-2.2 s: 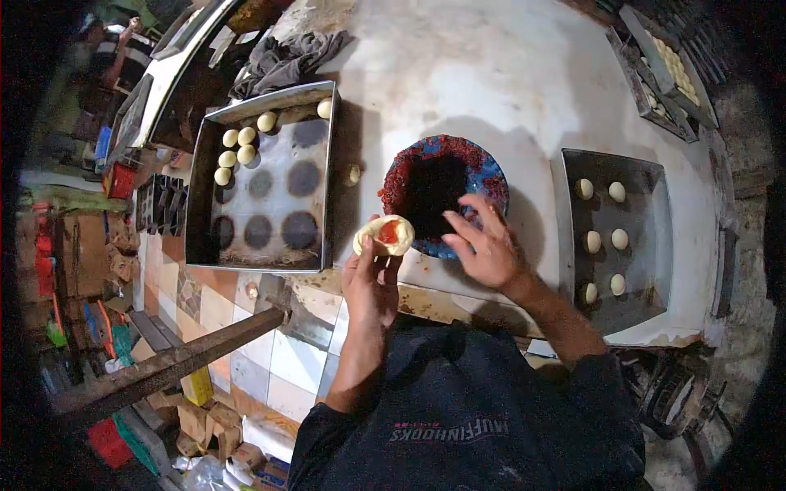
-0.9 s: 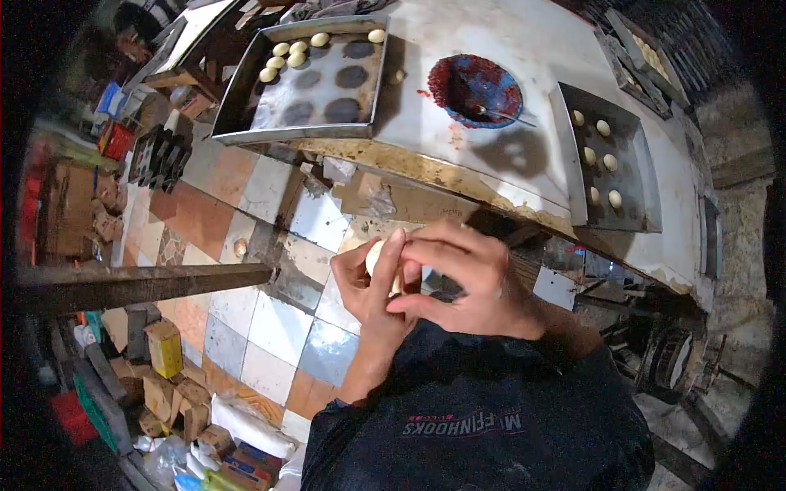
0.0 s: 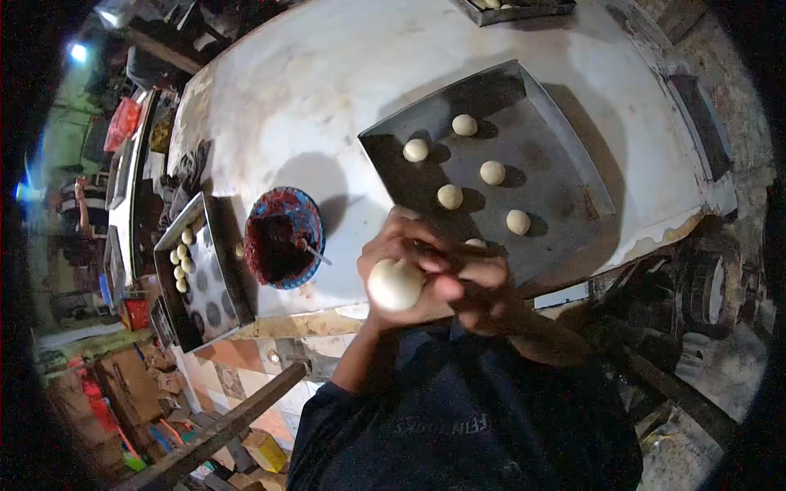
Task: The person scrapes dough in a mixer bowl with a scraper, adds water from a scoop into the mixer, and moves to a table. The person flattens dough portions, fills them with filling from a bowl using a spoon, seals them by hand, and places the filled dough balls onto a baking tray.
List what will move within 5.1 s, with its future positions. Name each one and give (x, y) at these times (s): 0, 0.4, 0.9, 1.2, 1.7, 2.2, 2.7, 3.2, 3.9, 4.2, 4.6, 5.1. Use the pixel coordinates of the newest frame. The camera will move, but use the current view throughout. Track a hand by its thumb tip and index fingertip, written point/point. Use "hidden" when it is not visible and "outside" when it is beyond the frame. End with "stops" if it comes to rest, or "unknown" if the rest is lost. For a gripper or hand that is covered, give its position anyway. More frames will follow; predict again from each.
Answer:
pale dough ball: (395, 284) (482, 228) (528, 153) (537, 151) stops
pale dough ball: (209, 212) (209, 212) (209, 212) (209, 212) (188, 227) (282, 303) (279, 386) (280, 410) (254, 324) (244, 305) (251, 275) (223, 318)
metal spoon: (314, 252) (314, 252) (314, 252) (314, 252) (314, 252) (314, 252) (314, 252) (314, 252) (294, 234) (295, 244) (289, 263) (317, 252)
left hand: (460, 279)/(430, 243) (498, 234)/(498, 220) (385, 265)/(377, 250) (204, 254)/(205, 253) (193, 217)/(199, 218) (300, 312)/(247, 271) (287, 394)/(279, 359) (266, 404)/(282, 391) (241, 334)/(254, 304) (238, 309)/(243, 291) (237, 280)/(251, 265) (240, 323)/(223, 304)
right hand: (441, 289)/(431, 269) (490, 224)/(487, 211) (520, 164)/(522, 136) (500, 173)/(513, 145) (395, 247)/(398, 236) (294, 314)/(277, 288) (284, 366)/(279, 358) (262, 387)/(270, 377) (303, 233)/(302, 229) (303, 231)/(309, 235) (307, 261)/(287, 254) (226, 330)/(227, 310)

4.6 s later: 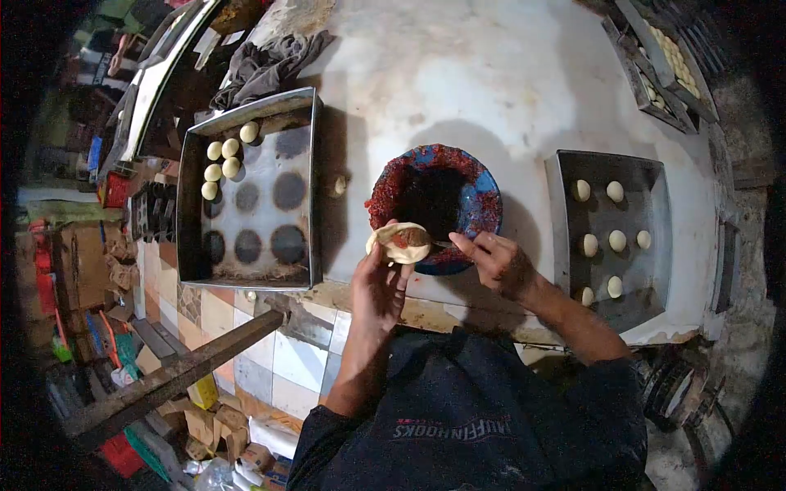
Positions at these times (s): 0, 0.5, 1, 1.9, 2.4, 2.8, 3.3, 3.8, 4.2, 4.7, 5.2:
pale dough ball: (400, 242) (357, 299) (298, 459) (510, 458) (614, 301) (652, 210) (640, 197) stops
pale dough ball: (248, 131) (248, 131) (248, 131) (248, 131) (248, 131) (248, 131) (248, 131) (250, 129) (380, 214) (542, 381) (361, 425)
metal spoon: (440, 243) (478, 245) stops
left hand: (374, 241)/(393, 225) (380, 310)/(345, 269) (310, 457)/(300, 437) (524, 468)/(478, 420) (602, 308)/(605, 292) (612, 290)/(608, 263) (367, 223)/(357, 213) (256, 119)/(256, 136) (390, 239)/(342, 198) (534, 380)/(516, 349) (368, 422)/(382, 401)
right hand: (475, 254)/(458, 236) (364, 320)/(375, 290) (310, 453)/(306, 437) (518, 444)/(524, 451) (635, 311)/(643, 296) (659, 204)/(655, 198) (651, 195)/(662, 178) (615, 219)/(616, 215) (458, 253)/(448, 232) (543, 369)/(553, 349) (357, 404)/(348, 388)

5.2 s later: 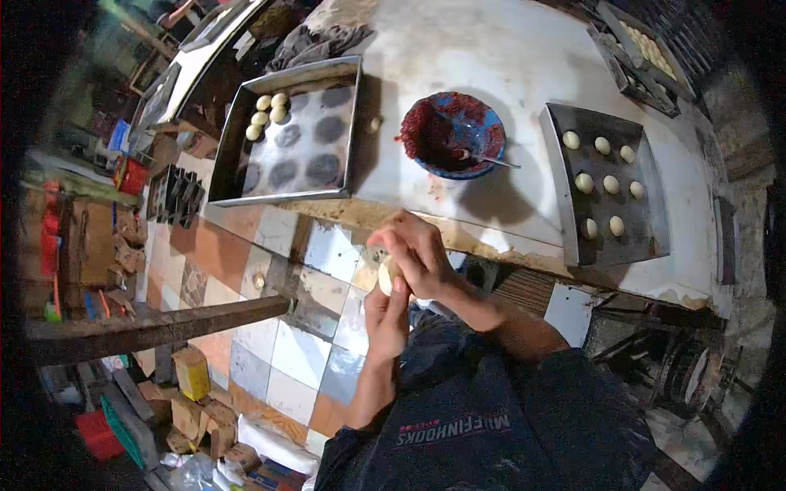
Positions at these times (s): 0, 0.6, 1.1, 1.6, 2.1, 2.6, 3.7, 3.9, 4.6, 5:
pale dough ball: (386, 276) (381, 220) (395, 172) (411, 148) (352, 163) (284, 292) (567, 215) (593, 234) (641, 219) (642, 222)
metal spoon: (488, 158) (474, 150) (459, 153) (465, 149) (489, 163) stops
left hand: (393, 278)/(408, 263) (367, 214)/(375, 196) (386, 160)/(386, 157) (396, 136)/(406, 136) (377, 183)/(334, 153) (302, 298)/(276, 280) (593, 208)/(586, 206) (596, 231)/(603, 232) (528, 218)/(527, 209) (440, 206)/(448, 203)
right hand: (387, 235)/(376, 236) (484, 146)/(487, 149) (479, 142)/(480, 146) (494, 159)/(477, 137) (362, 163)/(365, 145) (285, 307)/(278, 276) (638, 209)/(637, 191) (623, 227)/(625, 213) (641, 205)/(652, 193) (463, 93)/(461, 84)

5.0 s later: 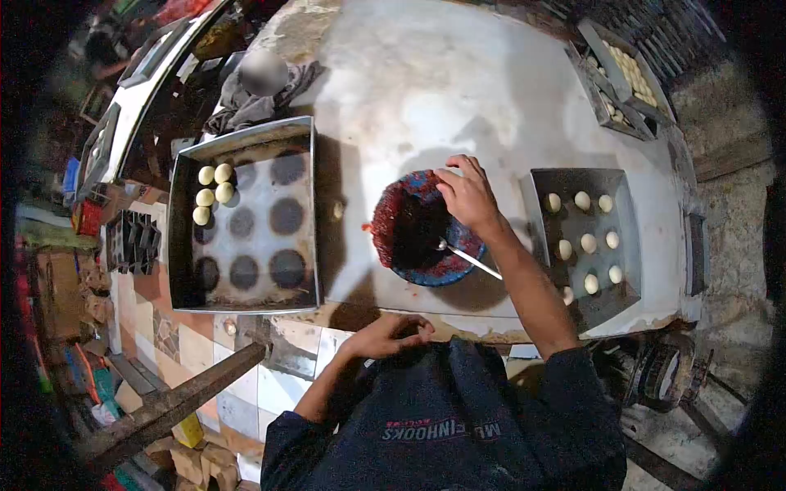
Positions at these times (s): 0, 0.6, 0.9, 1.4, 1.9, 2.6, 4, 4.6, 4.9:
pale dough ball: (201, 215) (201, 215) (201, 215) (201, 215) (201, 215) (209, 233) (339, 456) (361, 395) (366, 327)
metal spoon: (469, 258) (469, 258) (469, 258) (469, 258) (469, 258) (469, 258) (469, 258) (461, 256) (454, 234)
left hand: (426, 335)/(432, 324) (430, 304)/(434, 287) (445, 301)/(443, 286) (482, 306)/(476, 291) (351, 299)/(353, 290) (217, 235)/(207, 235) (347, 456)/(347, 430) (344, 400)/(363, 366) (358, 331)/(358, 299)
right hand: (443, 182)/(441, 170) (440, 175)/(444, 167) (573, 201)/(568, 196) (574, 218)/(576, 217) (582, 212)/(578, 209) (531, 222)/(535, 197) (336, 446)/(326, 424) (468, 274)/(484, 265) (472, 247)/(469, 237)

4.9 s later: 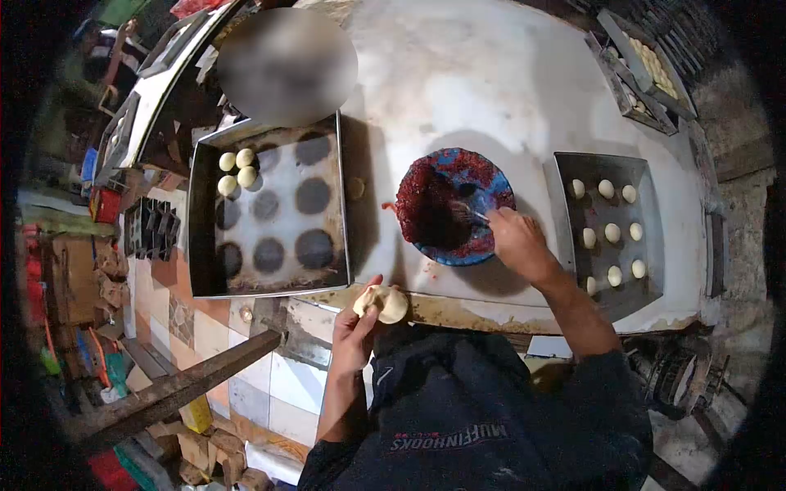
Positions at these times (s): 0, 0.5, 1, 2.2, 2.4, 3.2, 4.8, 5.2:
pale dough ball: (382, 303) (391, 262) (418, 236) (322, 434) (315, 426) (302, 351) (263, 250) (263, 250)
pale dough ball: (227, 185) (227, 185) (227, 185) (227, 185) (227, 185) (227, 185) (276, 192) (353, 243)
metal spoon: (476, 215) (470, 221) (454, 237) (488, 246) stops
left hand: (373, 308)/(375, 275) (383, 256)/(383, 236) (405, 228)/(414, 215) (323, 458)/(307, 447) (332, 429)/(289, 427) (337, 337)/(312, 298) (285, 208)/(266, 183) (357, 241)/(343, 214)
right hand: (495, 226)/(492, 217) (495, 223)/(489, 220) (496, 252)/(480, 230) (324, 467)/(319, 447) (323, 464)/(308, 448) (328, 338)/(316, 325) (323, 219)/(324, 203) (369, 270)/(371, 212)

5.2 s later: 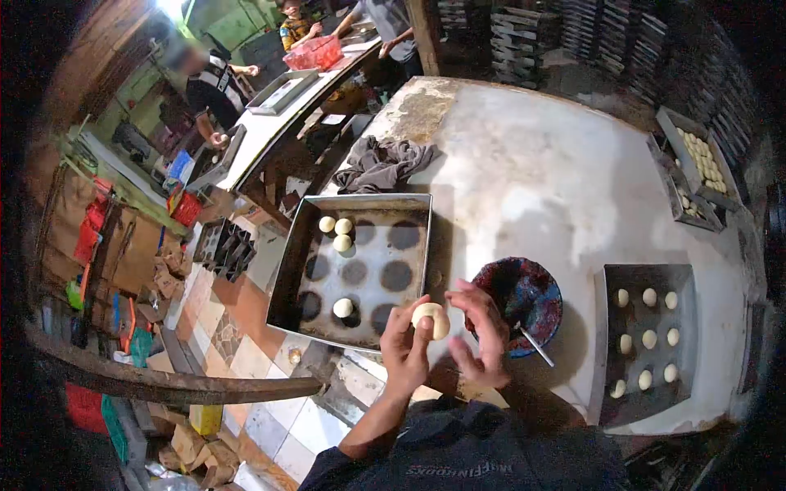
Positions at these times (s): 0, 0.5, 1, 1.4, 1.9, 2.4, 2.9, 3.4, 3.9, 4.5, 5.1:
pale dough ball: (430, 320) (352, 404) (408, 414) (465, 372) (474, 337) (472, 323) (425, 351) (321, 460) (322, 443) (355, 358) (311, 297)
metal spoon: (534, 344) (534, 344) (528, 338) (528, 301) (528, 313) (523, 326) (542, 337) stops
left hand: (432, 320)/(426, 298) (341, 410)/(357, 402) (389, 411)/(416, 397) (459, 371)/(471, 358) (471, 337)/(478, 325) (462, 316)/(470, 312) (443, 369)/(411, 336) (312, 472)/(317, 446) (356, 441)/(325, 412) (375, 377)/(311, 316) (345, 310)/(347, 305)
right hand: (438, 340)/(449, 302) (358, 390)/(357, 382) (533, 345)/(544, 343) (545, 318)/(542, 311) (551, 315)/(545, 313) (542, 344)/(537, 327) (430, 370)/(438, 353) (325, 465)/(328, 451) (333, 451)/(326, 443) (375, 372)/(370, 355) (316, 298)/(314, 290)

